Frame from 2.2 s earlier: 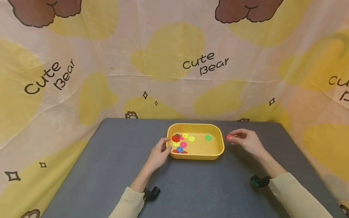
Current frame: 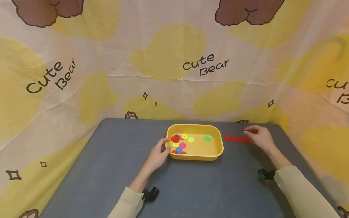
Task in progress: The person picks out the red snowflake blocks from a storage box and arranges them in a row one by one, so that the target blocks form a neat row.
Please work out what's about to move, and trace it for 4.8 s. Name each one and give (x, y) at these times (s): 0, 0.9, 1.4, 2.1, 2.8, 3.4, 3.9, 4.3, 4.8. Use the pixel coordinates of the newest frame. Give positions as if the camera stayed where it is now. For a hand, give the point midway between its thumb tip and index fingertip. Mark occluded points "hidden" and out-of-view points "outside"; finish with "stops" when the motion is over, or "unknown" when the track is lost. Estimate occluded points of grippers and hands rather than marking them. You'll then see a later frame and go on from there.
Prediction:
red snowflake block: (184, 153) (184, 153) (184, 153) (184, 153) (183, 151) (184, 147) (185, 145) (191, 144) (210, 142)
right hand: (243, 132) (209, 136) (192, 141) (180, 151) (180, 152) (181, 148) (183, 146) (189, 144) (208, 142)

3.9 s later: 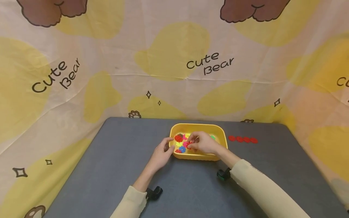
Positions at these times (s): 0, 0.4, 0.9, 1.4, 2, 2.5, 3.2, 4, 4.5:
red snowflake block: (188, 145) (194, 144) (214, 143) (237, 136) (258, 137) (260, 140) stops
right hand: (186, 146) (192, 144) (212, 142) (235, 134) (256, 135) (259, 137) (260, 137) (237, 130) (216, 132)

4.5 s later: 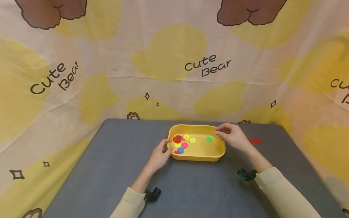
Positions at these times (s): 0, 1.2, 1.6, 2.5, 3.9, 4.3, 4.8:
red snowflake block: (176, 152) (176, 152) (176, 152) (177, 151) (191, 139) (204, 134) (224, 133)
right hand: (213, 133) (177, 147) (173, 151) (174, 151) (188, 139) (202, 133) (222, 133)

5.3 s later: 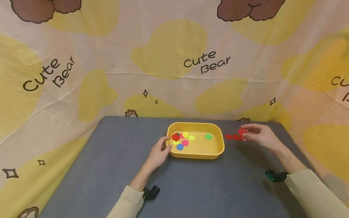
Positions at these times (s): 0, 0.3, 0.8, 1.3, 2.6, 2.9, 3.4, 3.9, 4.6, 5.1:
red snowflake block: (242, 131) (253, 128) (264, 131) (265, 138) hidden hidden (264, 140) stops
right hand: (241, 132) (251, 129) (261, 132) (263, 138) (246, 121) (230, 119) (204, 123) (186, 128) (171, 133) (171, 138)

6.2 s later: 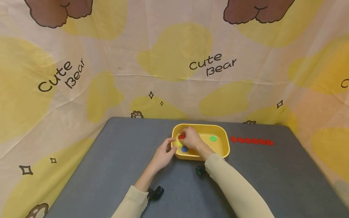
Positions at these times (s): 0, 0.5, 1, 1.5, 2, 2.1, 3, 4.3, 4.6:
red snowflake block: (182, 136) (184, 134) (191, 135) (200, 135) (220, 137) (225, 138) (271, 133) (278, 143) (277, 143)
right hand: (178, 138) (180, 137) (187, 136) (196, 136) (217, 138) (222, 139) (269, 135) (277, 142) (277, 142)

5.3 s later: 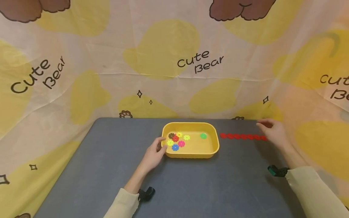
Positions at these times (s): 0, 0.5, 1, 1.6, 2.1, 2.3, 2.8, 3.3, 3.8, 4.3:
right hand: (256, 123) (228, 124) (204, 129) (184, 131) (173, 134) (172, 135) (172, 139) (172, 139) (173, 136) (175, 135)

